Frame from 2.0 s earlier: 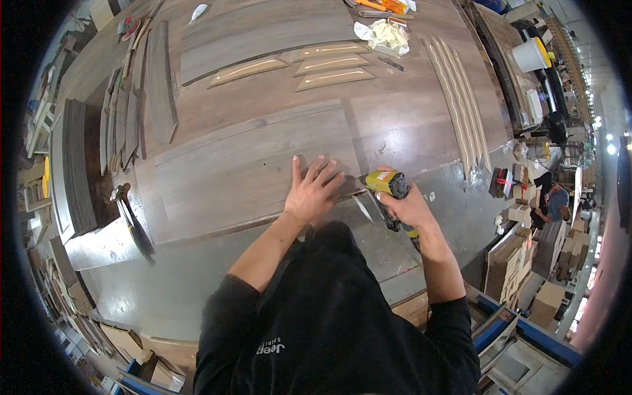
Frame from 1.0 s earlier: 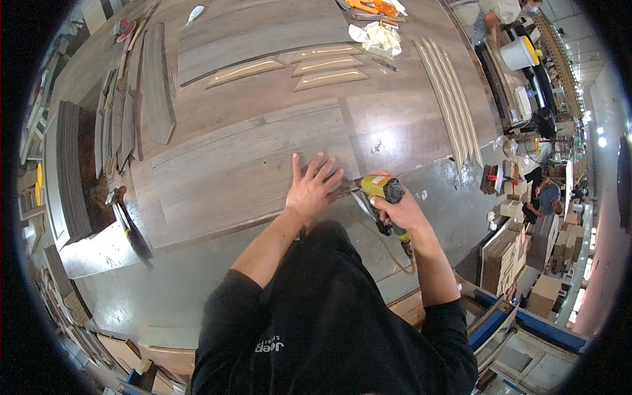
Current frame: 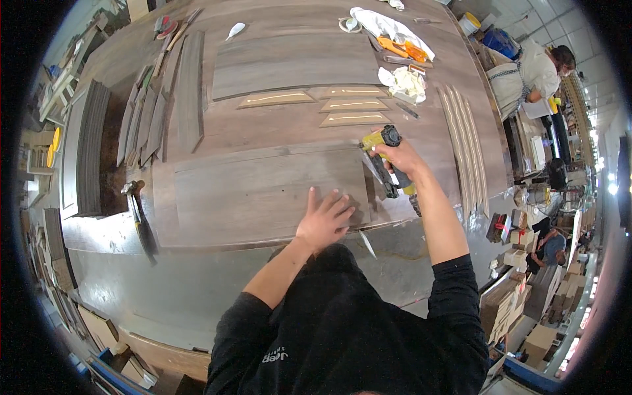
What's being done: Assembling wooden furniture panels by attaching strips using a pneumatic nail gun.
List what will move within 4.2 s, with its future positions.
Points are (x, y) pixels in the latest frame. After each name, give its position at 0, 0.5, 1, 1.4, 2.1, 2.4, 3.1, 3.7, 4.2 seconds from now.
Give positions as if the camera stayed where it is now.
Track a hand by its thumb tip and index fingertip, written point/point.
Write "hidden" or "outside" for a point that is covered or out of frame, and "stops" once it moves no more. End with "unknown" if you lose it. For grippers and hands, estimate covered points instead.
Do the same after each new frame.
yellow pneumatic nail gun: (383, 157) (377, 151) (380, 155) (373, 212) (204, 244) (203, 246) (202, 237) (201, 230) (204, 161)
left hand: (346, 228)/(351, 207) (345, 228)/(352, 208) (341, 228)/(347, 207) (209, 243)/(193, 224) (190, 231)/(186, 224) (197, 228)/(192, 224) (198, 242)/(194, 243) (199, 242)/(193, 243) (197, 216)/(191, 209)
right hand: (376, 148)/(372, 135) (368, 143)/(368, 141) (374, 147)/(371, 126) (369, 215)/(365, 181) (204, 258)/(194, 233) (207, 256)/(189, 232) (200, 249)/(192, 224) (195, 237)/(186, 207) (187, 157)/(191, 141)

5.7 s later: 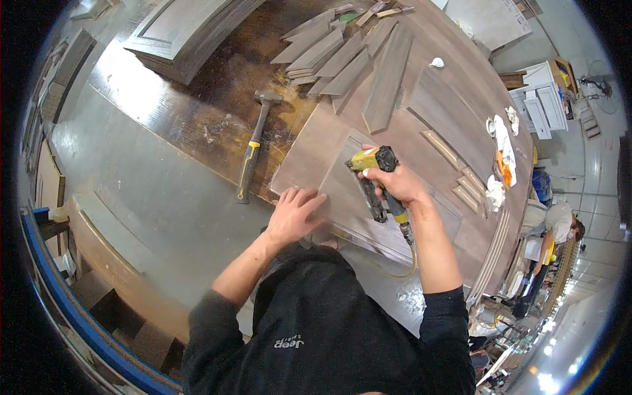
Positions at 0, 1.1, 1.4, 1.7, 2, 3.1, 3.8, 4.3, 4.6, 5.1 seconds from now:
yellow pneumatic nail gun: (378, 178) (362, 191) (360, 190) (377, 222) (383, 257) (396, 268) (397, 267) (417, 277) (416, 276) (450, 271)
left hand: (320, 215)/(323, 193) (316, 215)/(324, 197) (316, 214)/(324, 197) (319, 219)/(325, 199) (334, 226)/(350, 206) (358, 239)/(377, 228) (359, 238)/(375, 228) (379, 250)/(397, 243) (382, 251)/(398, 244) (395, 174)/(398, 161)
right hand: (367, 173)/(363, 149) (349, 191)/(345, 164) (346, 193)/(345, 168) (366, 229)/(371, 194) (374, 262)/(381, 231) (389, 269)/(400, 246) (390, 267)/(401, 247) (412, 275)/(421, 261) (412, 275)/(423, 260) (452, 264)/(455, 254)

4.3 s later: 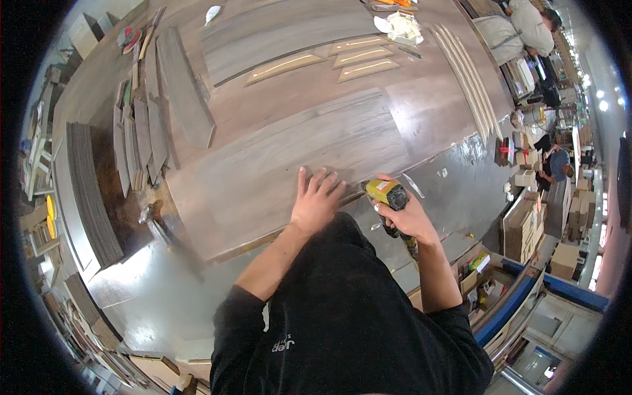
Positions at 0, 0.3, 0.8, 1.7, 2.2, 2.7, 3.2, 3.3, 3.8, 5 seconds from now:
yellow pneumatic nail gun: (387, 200) (386, 200) (425, 155) (416, 124) (424, 144) (422, 145) (301, 139) (283, 138) (268, 137) (326, 117)
left hand: (335, 203)/(342, 183) (337, 202)/(344, 184) (273, 137)/(264, 124) (274, 137)/(260, 131) (275, 135)/(261, 128) (267, 141)/(255, 132) (231, 164)/(216, 149) (229, 162)/(214, 150) stops
right hand: (378, 206)/(379, 178) (379, 204)/(380, 175) (417, 149)/(416, 131) (409, 116)/(404, 102) (414, 139)/(409, 127) (413, 137)/(413, 115) (284, 145)/(278, 122) (266, 145)/(261, 123) (255, 143)/(251, 126) (308, 117)/(305, 100)

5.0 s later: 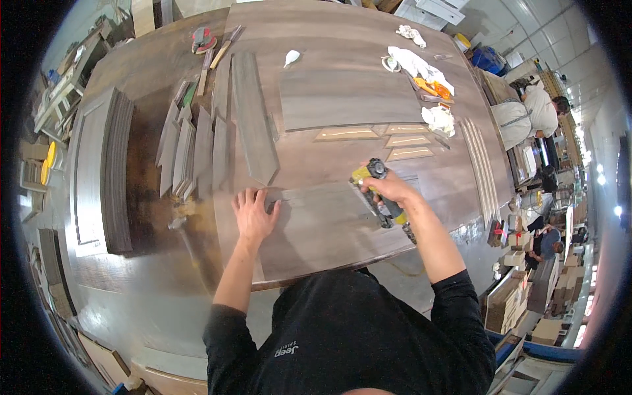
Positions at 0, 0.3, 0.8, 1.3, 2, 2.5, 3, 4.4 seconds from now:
yellow pneumatic nail gun: (377, 189) (399, 189) (408, 190) (448, 194) stops
framed grey cabinet door: (339, 227) (339, 227) (339, 227) (328, 214) (340, 223) (350, 244) (344, 263) (93, 210)
left hand: (276, 203)/(266, 191) (274, 203)/(263, 190) (270, 203)/(259, 188) (245, 220)/(237, 214) (220, 248)/(223, 244) (232, 268)/(240, 279) (268, 276)/(256, 261) (106, 287)/(110, 282)
right hand: (363, 185)/(359, 169) (388, 182)/(387, 182) (397, 178)/(401, 169) (415, 189)/(421, 179) (453, 199)/(448, 196) (473, 212)/(463, 209) (436, 259)/(424, 248) (147, 261)/(150, 258)

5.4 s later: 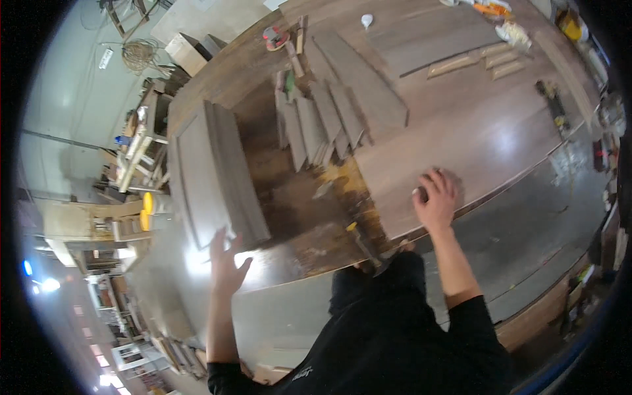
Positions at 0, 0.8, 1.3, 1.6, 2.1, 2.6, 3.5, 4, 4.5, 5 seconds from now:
left hand: (248, 258)/(240, 234) (227, 243)/(231, 231) (243, 237)/(245, 230) (249, 234)/(251, 227) (255, 231)/(256, 225) (261, 232)/(261, 226) stops
right hand: (419, 191)/(423, 178) (428, 196)/(433, 188) (430, 198)/(435, 188) (429, 199)/(433, 189) (429, 198)/(435, 189) (428, 199)/(433, 189) (429, 198)/(434, 188) stops

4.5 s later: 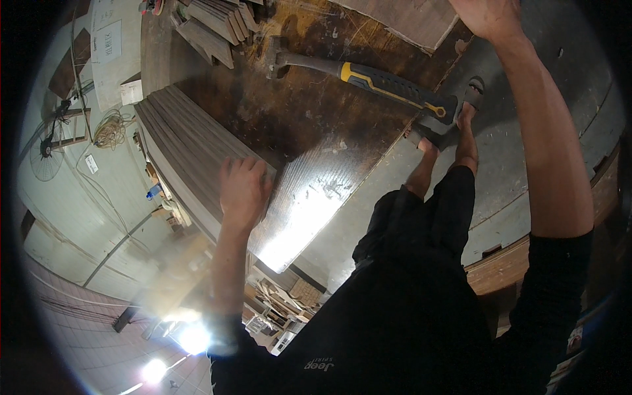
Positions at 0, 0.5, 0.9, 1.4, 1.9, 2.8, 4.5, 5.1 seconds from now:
left hand: (267, 178)/(265, 170) (270, 177)/(267, 167) (262, 144)/(256, 135) unknown

